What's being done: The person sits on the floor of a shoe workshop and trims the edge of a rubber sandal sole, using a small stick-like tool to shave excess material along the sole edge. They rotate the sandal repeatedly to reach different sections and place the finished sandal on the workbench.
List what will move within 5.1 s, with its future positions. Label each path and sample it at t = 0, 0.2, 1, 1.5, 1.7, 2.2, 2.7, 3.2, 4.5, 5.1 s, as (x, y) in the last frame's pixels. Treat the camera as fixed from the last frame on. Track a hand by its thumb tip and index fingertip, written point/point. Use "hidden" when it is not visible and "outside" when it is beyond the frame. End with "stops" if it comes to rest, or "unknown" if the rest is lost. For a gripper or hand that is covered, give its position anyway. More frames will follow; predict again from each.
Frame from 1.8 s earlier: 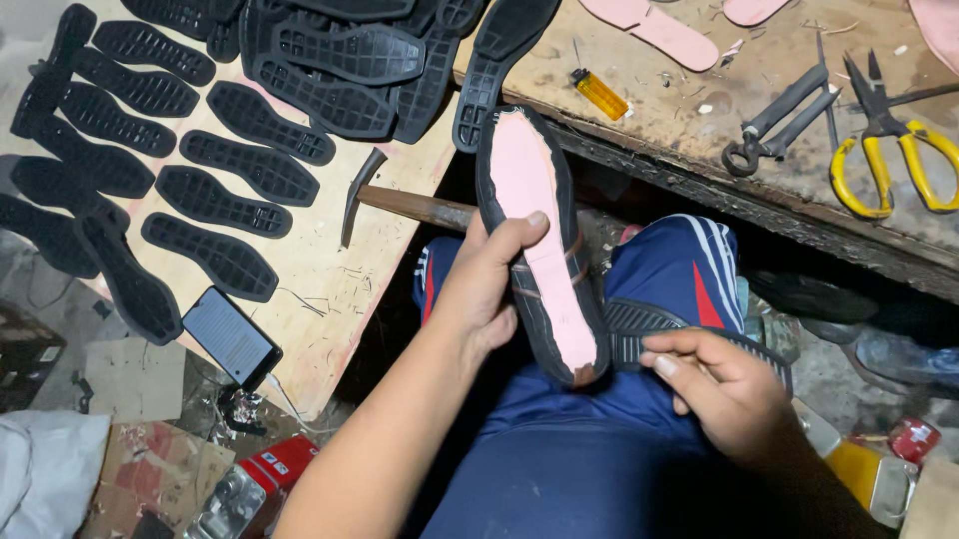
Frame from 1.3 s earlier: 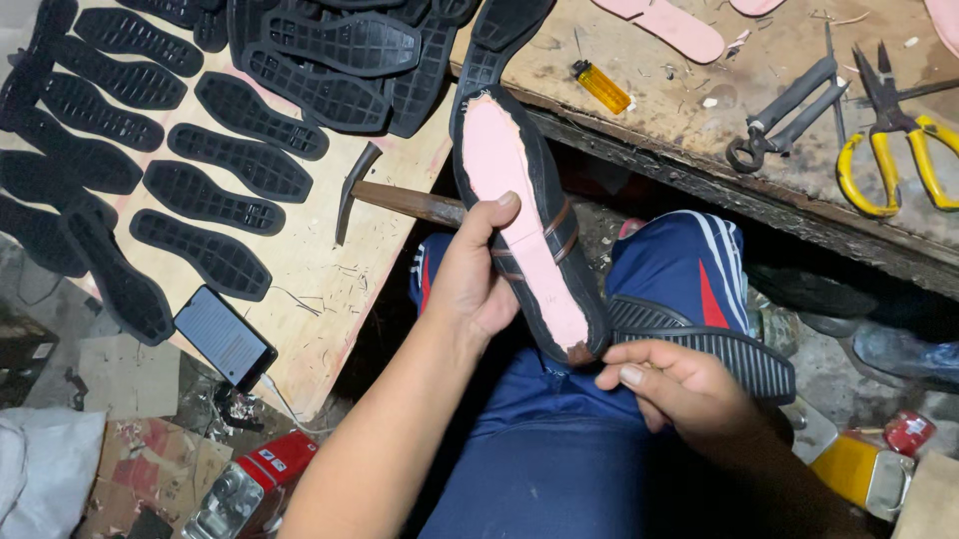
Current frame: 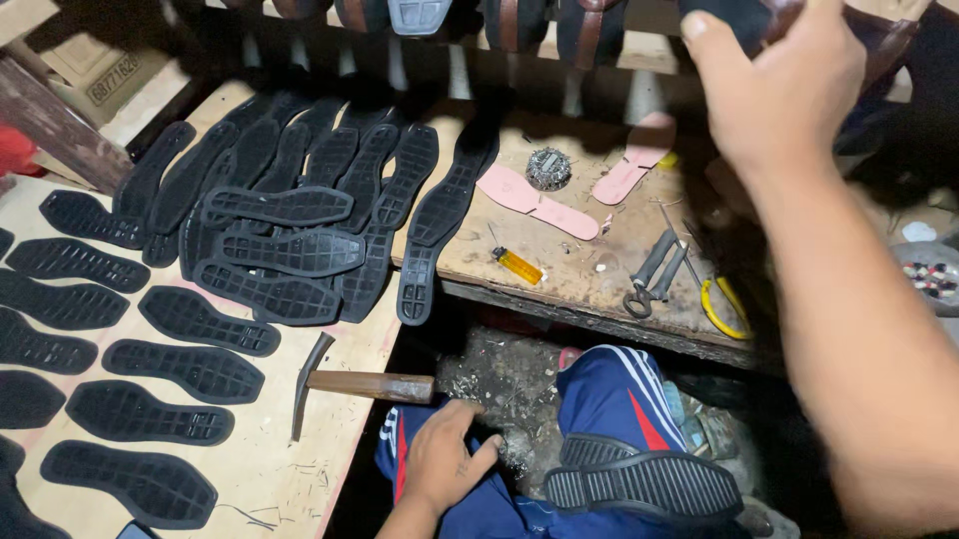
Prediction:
black shoe with pink underside and brown strap: (734, 21) (709, 3) (744, 87) (744, 87) (744, 87) hidden hidden hidden hidden hidden
black shoe with pink underside and brown strap: hidden hidden (775, 62) (893, 96) (799, 177) (347, 512) (348, 455) (431, 387) (473, 366) (406, 341)
black ribbed rubber sole: (644, 485) (644, 485) (644, 485) (644, 485) (644, 485) (570, 535) (613, 463) (437, 414) (439, 367) (463, 357)
black ribbed rubber sole: (599, 451) (599, 451) (599, 451) (599, 451) (599, 451) (599, 451) (599, 451) hidden hidden (651, 115)
thin yellow stick tool: hidden hidden hidden (787, 213) (740, 374) hidden hidden hidden hidden hidden
left hand: (495, 439)/(480, 412) (495, 464)/(479, 436) (487, 493)/(473, 465) (475, 495)/(462, 471) (468, 479)/(458, 447) (227, 504)/(272, 445) (328, 457)/(310, 412) (447, 427)/(436, 357) (429, 356)/(400, 308) (461, 340)/(405, 310)
right hand: (703, 38)/outside (668, 6)/outside (815, 10)/(809, 53) outside/(868, 62) (904, 266)/(782, 221) (598, 511)/(582, 480) (677, 474)/(673, 453) (468, 415)/(462, 381) unknown

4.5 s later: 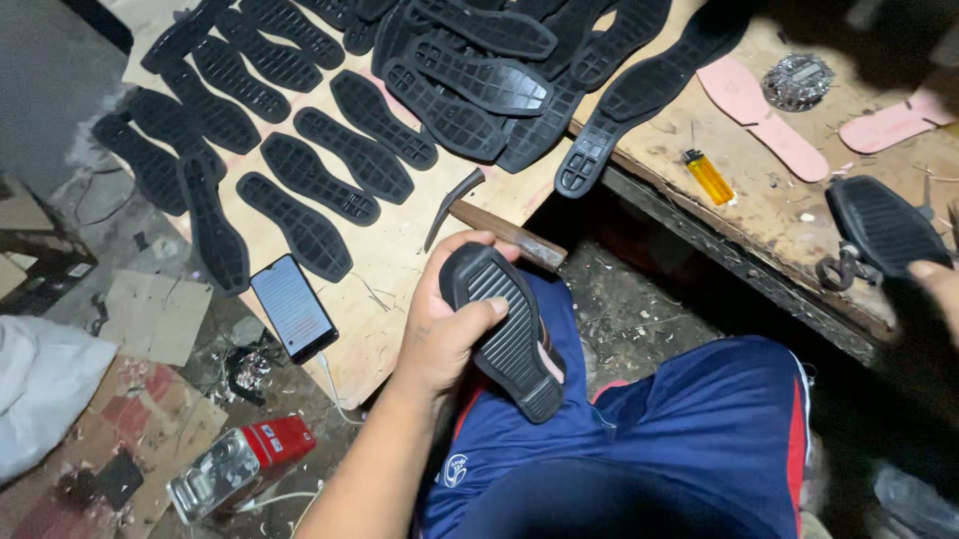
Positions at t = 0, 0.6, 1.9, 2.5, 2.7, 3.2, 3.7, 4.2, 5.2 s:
black shoe with pink underside and brown strap: (542, 341) (481, 277) (524, 297) (532, 297) (499, 281) (603, 254) (548, 273) (510, 250) (609, 242)
black ribbed rubber sole: (503, 329) (536, 327) (539, 260) (544, 255) (540, 250) (583, 244) (584, 236) (556, 222) (566, 224)
left hand: (498, 309)/(490, 240) (541, 310)/(493, 245) (474, 198)/(473, 192) (488, 208)/(477, 188) (567, 263)/(503, 224) (628, 271)/(569, 222) (638, 277)/(563, 230) (574, 240)/(554, 216) (625, 286)/(595, 219)

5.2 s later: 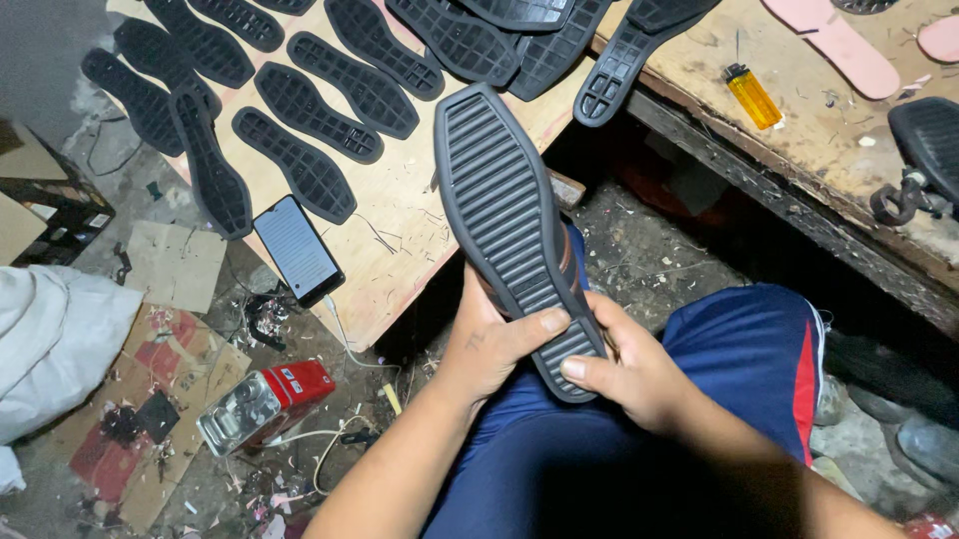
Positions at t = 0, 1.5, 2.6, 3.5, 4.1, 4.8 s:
black shoe with pink underside and brown strap: (566, 255) (467, 273) (523, 247) (541, 315) (599, 329) (535, 309)
black ribbed rubber sole: (517, 243) (496, 244) (497, 253) (590, 310) (602, 390) (497, 300)
thin yellow stick tool: (610, 349) hidden hidden hidden hidden (652, 345)
left hand: (559, 315)/(546, 237) (538, 271)/(524, 228) (514, 269)/(530, 248) (570, 396)/(543, 279) (567, 446)/(567, 309) (523, 357)/(527, 296)
right hand: (569, 364)/(555, 300) (551, 370)/(582, 283) (538, 370)/(571, 298) (644, 304)/(656, 246) (662, 390)/(694, 340) (626, 343)/(619, 324)

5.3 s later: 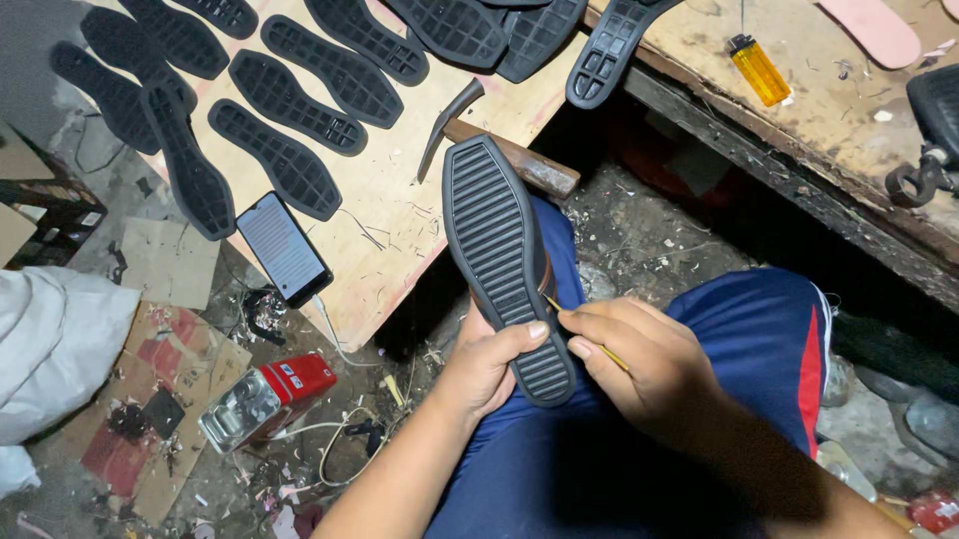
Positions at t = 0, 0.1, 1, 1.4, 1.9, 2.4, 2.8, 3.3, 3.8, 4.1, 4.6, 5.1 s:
black shoe with pink underside and brown strap: (542, 273) (541, 273) (527, 283) (533, 281) (519, 259) (504, 255) (500, 253) (496, 249) (499, 249) (454, 261) (475, 262) (481, 261)
black ribbed rubber sole: (505, 269) (504, 270) (490, 272) (495, 267) (486, 252) (476, 252) (470, 251) (469, 247) (473, 246) (484, 239) (501, 237) (506, 233)
thin yellow stick tool: (587, 334) (585, 334) (576, 356) (576, 343) (572, 323) (556, 332) (549, 343) (551, 347) (549, 353) (559, 357) (581, 348) (593, 360)
left hand: (539, 331)/(529, 264) (538, 330)/(528, 264) (524, 333)/(520, 269) (526, 325)/(518, 260) (509, 292)/(515, 256) (494, 281)/(500, 259) (490, 275)/(496, 256) (491, 272)/(495, 249) (498, 269)/(497, 243) (513, 267)/(502, 241) (541, 262)/(497, 234) (550, 262)/(499, 232)
right hand: (576, 347)/(570, 320) (573, 348)/(568, 321) (570, 369)/(559, 347) (562, 353)/(555, 336) (563, 337)/(554, 329) (546, 351)/(541, 341) (541, 358)/(532, 347) (544, 357)/(532, 349) (545, 364)/(530, 353) (548, 366)/(538, 354) (565, 355)/(559, 339) (575, 359)/(573, 349)

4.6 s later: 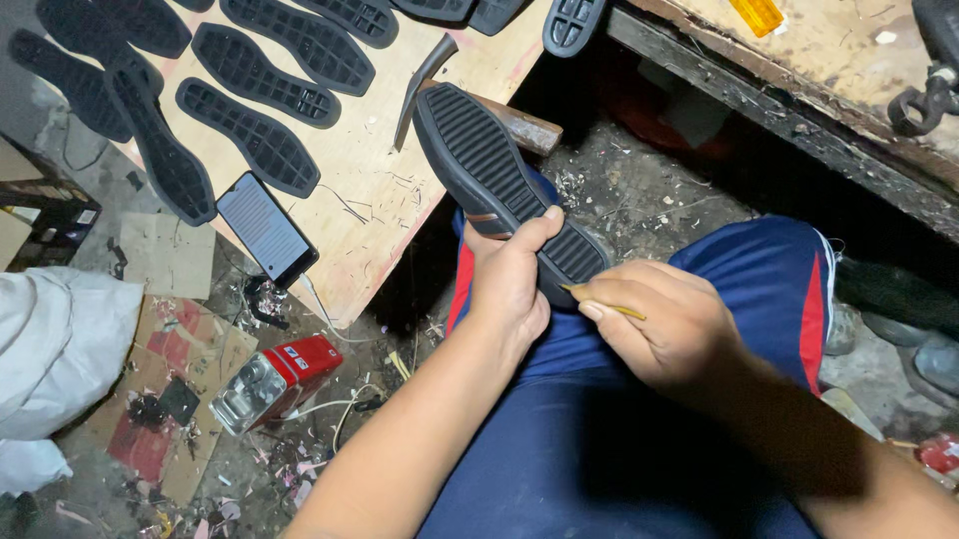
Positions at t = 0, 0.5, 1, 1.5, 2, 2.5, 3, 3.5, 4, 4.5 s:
black shoe with pink underside and brown strap: (482, 222) (489, 220) (532, 209) (437, 190) (452, 182) (454, 180) (457, 202) (538, 206) (477, 208) (486, 215)
black ribbed rubber sole: (509, 192) (514, 187) (487, 200) (486, 185) (492, 170) (495, 167) (504, 188) (503, 201) (517, 195) (526, 206)
thin yellow stick tool: (607, 302) (619, 315) (585, 270) (587, 218) (564, 264) (573, 273) (621, 232) (581, 218) (593, 218) (597, 209)
left hand: (555, 216)/(504, 190) (564, 215)/(506, 188) (545, 251)/(501, 192) (516, 203)/(503, 178) (530, 196)/(518, 185) (534, 194)/(521, 182) (534, 228)/(509, 151) (491, 252)/(505, 175) (505, 236)/(512, 180) (512, 256)/(513, 174)
right hand: (589, 311)/(582, 295) (600, 316)/(597, 306) (569, 298)/(561, 232) (575, 251)/(570, 215) (560, 282)/(552, 259) (568, 286)/(561, 270) (604, 251)/(595, 232) (535, 245)/(547, 209) (550, 233)/(551, 203) (557, 249)/(566, 185)

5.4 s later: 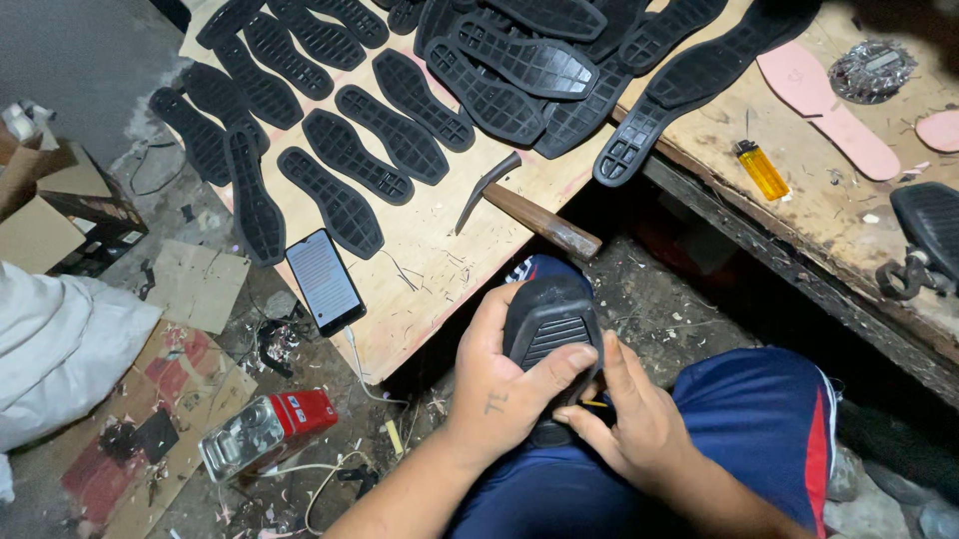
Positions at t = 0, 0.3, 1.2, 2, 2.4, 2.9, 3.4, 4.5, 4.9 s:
black shoe with pink underside and brown strap: (542, 295) (543, 291) (550, 299) (608, 326) (612, 329) (601, 330) (589, 332) (546, 330) (527, 323)
black ribbed rubber sole: (557, 344) (558, 347) (561, 358) (597, 366) (595, 368) (592, 368) (587, 374) (551, 394) (531, 388)
thin yellow stick tool: (595, 403) (591, 404) (598, 415) (697, 407) (688, 398) (669, 382) (659, 371) (604, 377) (577, 386)
left hand: (582, 353)/(555, 301) (576, 341)/(555, 297) (580, 340)/(562, 305) (634, 373)/(615, 325) (638, 377)/(618, 329) (628, 379)/(609, 330) (617, 377)/(597, 333) (570, 373)/(547, 329) (530, 356)/(513, 320)
right hand: (565, 416)/(615, 332) (566, 415)/(614, 327) (569, 426)/(614, 334) (686, 431)/(695, 397) (676, 417)/(680, 390) (682, 420)/(687, 396) (687, 417)/(697, 397) (617, 449)/(620, 415) (589, 447)/(590, 421)

